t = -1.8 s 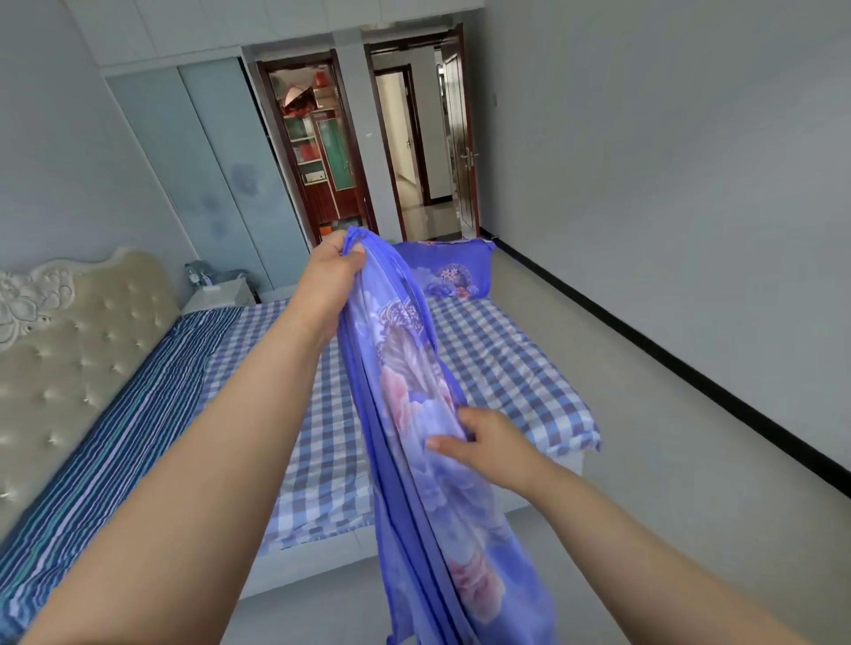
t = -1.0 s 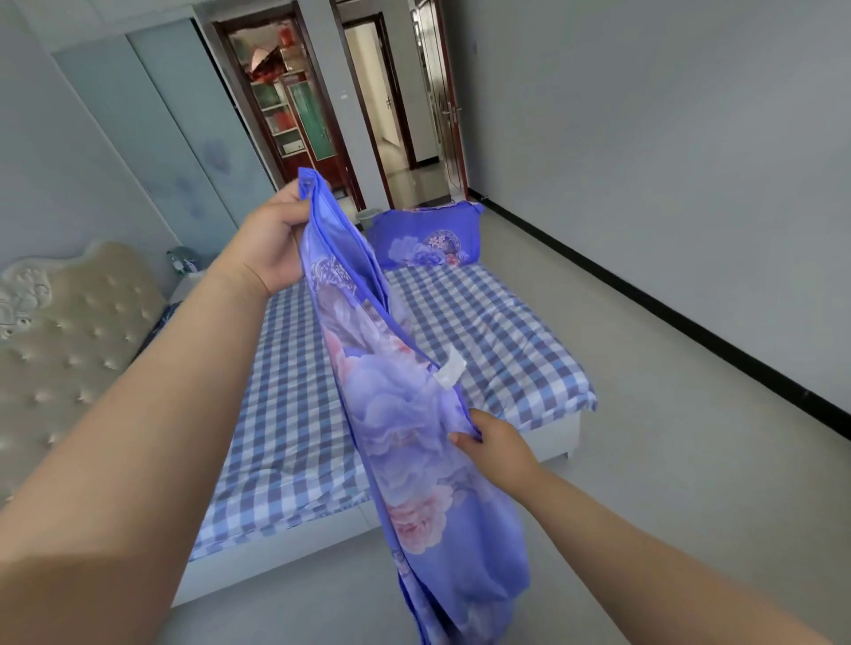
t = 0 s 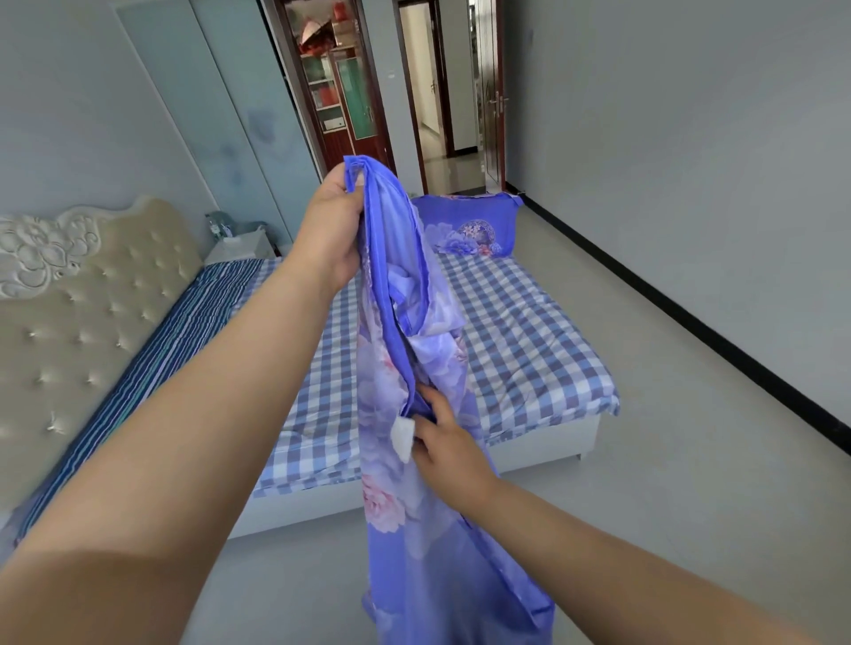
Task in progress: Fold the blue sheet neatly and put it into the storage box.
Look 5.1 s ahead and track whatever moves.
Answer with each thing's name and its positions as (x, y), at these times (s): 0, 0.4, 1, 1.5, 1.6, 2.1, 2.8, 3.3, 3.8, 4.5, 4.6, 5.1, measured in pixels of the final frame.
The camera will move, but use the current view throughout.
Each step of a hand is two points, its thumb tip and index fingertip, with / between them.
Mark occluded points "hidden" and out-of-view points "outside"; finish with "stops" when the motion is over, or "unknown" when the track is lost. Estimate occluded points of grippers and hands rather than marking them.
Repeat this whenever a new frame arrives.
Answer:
blue floral sheet: (415, 399) (427, 433) (425, 446) (417, 458) (420, 453) (424, 433) (402, 397) (411, 406) (422, 426) (422, 450) (418, 447) (371, 431)
left hand: (380, 193)/(386, 179) (286, 250)/(297, 244) (238, 229)/(247, 226) (200, 299)/(205, 304) (203, 311)/(208, 306) (198, 289)/(200, 277) (123, 267)/(119, 249) (97, 283)/(109, 270) (134, 315)/(129, 328) (391, 225)/(398, 212) (400, 213)/(421, 239) (369, 217)/(363, 222)
right hand: (405, 439)/(402, 430) (511, 359)/(509, 377) (512, 448)/(524, 438) (577, 358)/(578, 361) (578, 316)/(580, 324) (600, 262)/(601, 271) (575, 173)/(588, 169) (571, 198)/(579, 199) (540, 234)/(561, 248) (382, 230)/(384, 255) (387, 233)/(388, 257) (388, 292)/(407, 260)

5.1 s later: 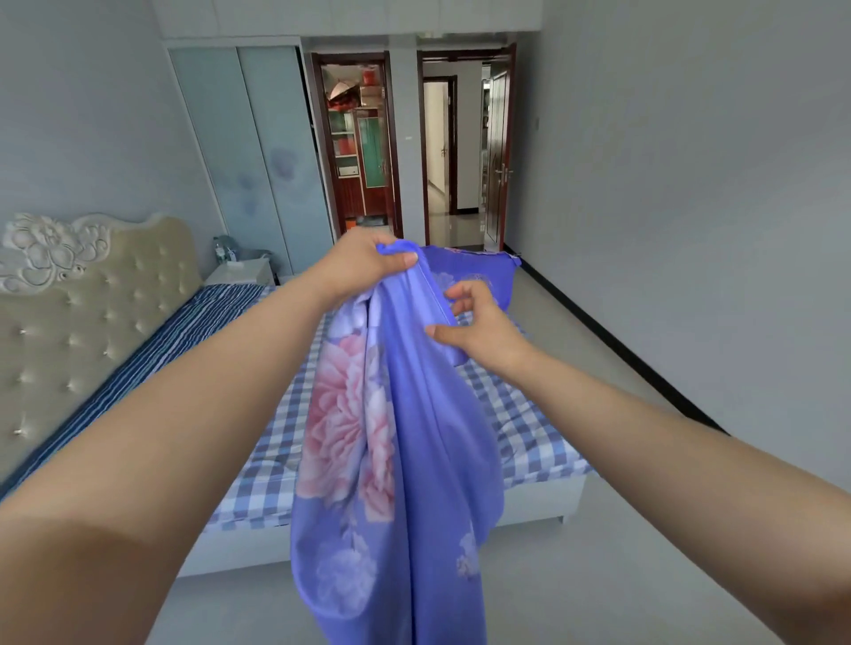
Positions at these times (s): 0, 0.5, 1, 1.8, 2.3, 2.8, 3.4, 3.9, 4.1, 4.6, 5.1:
blue floral sheet: (396, 452) (371, 427) (404, 438) (436, 458) (426, 482) (429, 468) (460, 484) (478, 510) (473, 510) (476, 517) (468, 511)
left hand: (418, 257)/(410, 261) (282, 212)/(280, 228) (255, 285)/(249, 304) (285, 293)/(278, 308) (298, 348)/(274, 350) (451, 316)/(432, 312) (427, 270)/(420, 306) (454, 317)/(479, 344) (461, 357)/(465, 347) (474, 356)/(476, 364) (393, 316)/(397, 320)
right hand: (427, 324)/(446, 299) (510, 482)/(515, 464) (572, 334)/(586, 322) (576, 296)/(611, 301) (551, 356)/(552, 352) (449, 336)/(436, 332) (446, 330)/(455, 340) (449, 343)/(462, 363) (465, 346)/(466, 366) (472, 351)/(477, 367) (478, 375)/(481, 377)

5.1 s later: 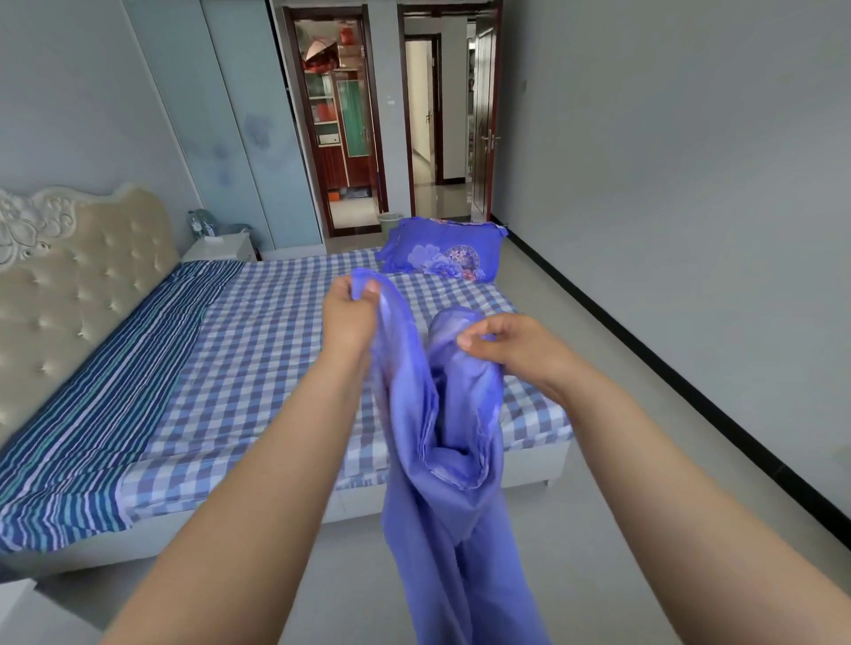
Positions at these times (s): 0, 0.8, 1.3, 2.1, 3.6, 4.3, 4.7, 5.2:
blue floral sheet: (449, 479) (381, 426) (386, 426) (406, 447) (396, 400) (366, 262) (370, 183) (370, 130)
left hand: (370, 285)/(374, 289) (267, 231)/(262, 236) (238, 268)/(236, 263) (232, 286)/(245, 281) (225, 277)/(231, 252) (224, 152)/(218, 152) (288, 123)/(291, 117) (286, 45)/(288, 34)
right hand: (458, 344)/(461, 345) (552, 370)/(558, 375) (549, 396)/(558, 387) (553, 335)/(569, 333) (492, 239)/(488, 244) (416, 164)/(431, 155) (419, 113)/(421, 114) (423, 37)/(423, 33)

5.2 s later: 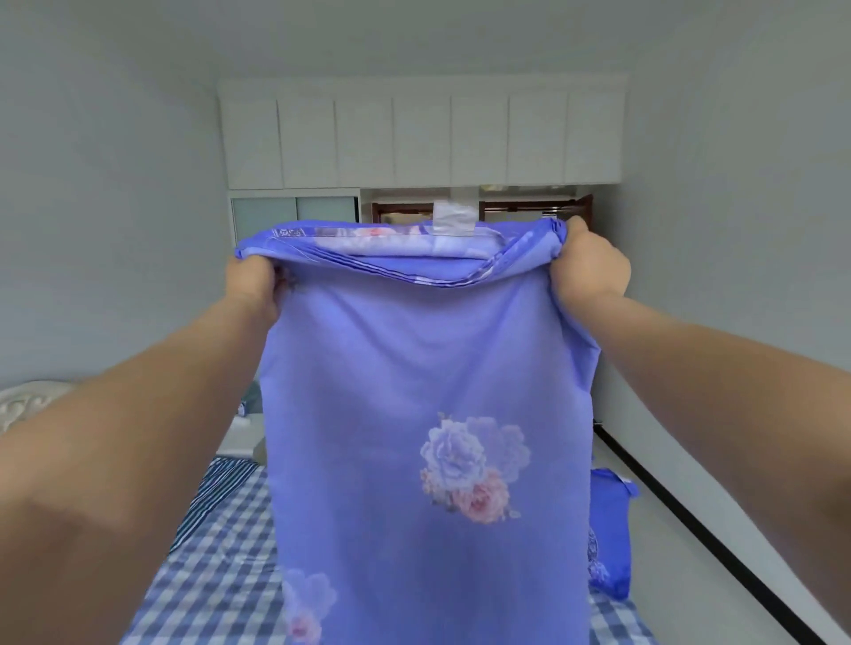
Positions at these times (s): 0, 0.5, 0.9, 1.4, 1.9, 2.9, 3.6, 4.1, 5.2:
blue floral sheet: (428, 432) (402, 475) outside outside outside outside outside outside outside
left hand: (275, 262)/(279, 244) (222, 364)/(241, 351) (179, 614)/(174, 623) outside outside outside outside outside outside
right hand: (570, 252)/(568, 246) (507, 404)/(516, 396) outside outside unknown

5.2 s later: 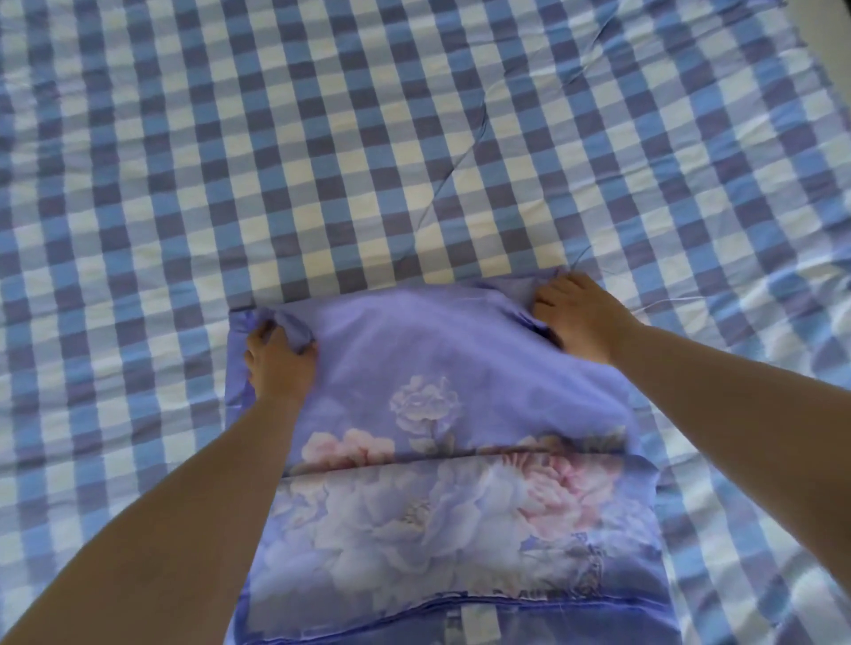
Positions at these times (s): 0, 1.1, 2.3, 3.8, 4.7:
blue floral sheet: (445, 465) (454, 476) (447, 501) (449, 485) (452, 489)
left hand: (311, 341)/(285, 333) (277, 335)/(273, 346) (254, 296)/(234, 272) (244, 349)/(244, 336) (313, 546)/(326, 522)
right hand: (552, 318)/(547, 314) (570, 282)/(599, 284) (530, 379)/(545, 342) (488, 448)/(484, 411) (564, 553)/(546, 521)

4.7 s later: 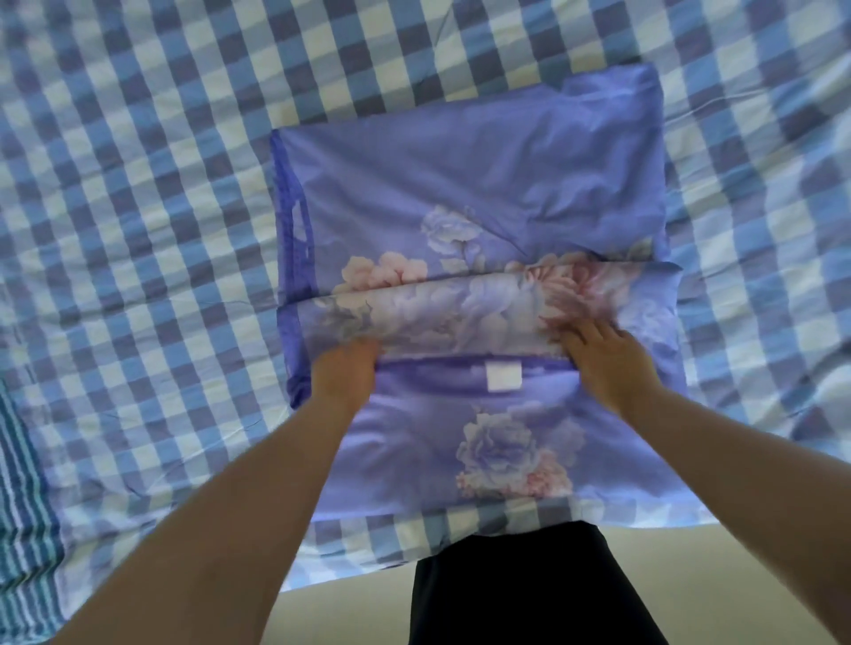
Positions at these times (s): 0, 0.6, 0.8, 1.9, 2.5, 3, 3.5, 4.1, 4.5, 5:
blue floral sheet: (481, 306) (479, 317) (477, 307) (474, 279) (474, 300) (488, 335) (473, 265) (488, 247) (496, 260) (571, 246)
left hand: (357, 356)/(367, 341) (257, 158)/(264, 144) (259, 155)/(267, 141) (423, 434)/(407, 386) (371, 471)/(382, 427) (322, 450)/(317, 452) (365, 305)/(339, 255) (391, 321)/(345, 289) (334, 333)/(327, 348) (552, 302)/(511, 226)
right hand: (589, 355)/(573, 332) (643, 95)/(628, 78) (639, 97)/(625, 73) (526, 389)/(533, 346) (621, 483)/(600, 452) (683, 356)/(673, 348) (539, 270)/(531, 212) (434, 334)/(435, 284) (447, 374)/(446, 327) (607, 203)/(546, 240)

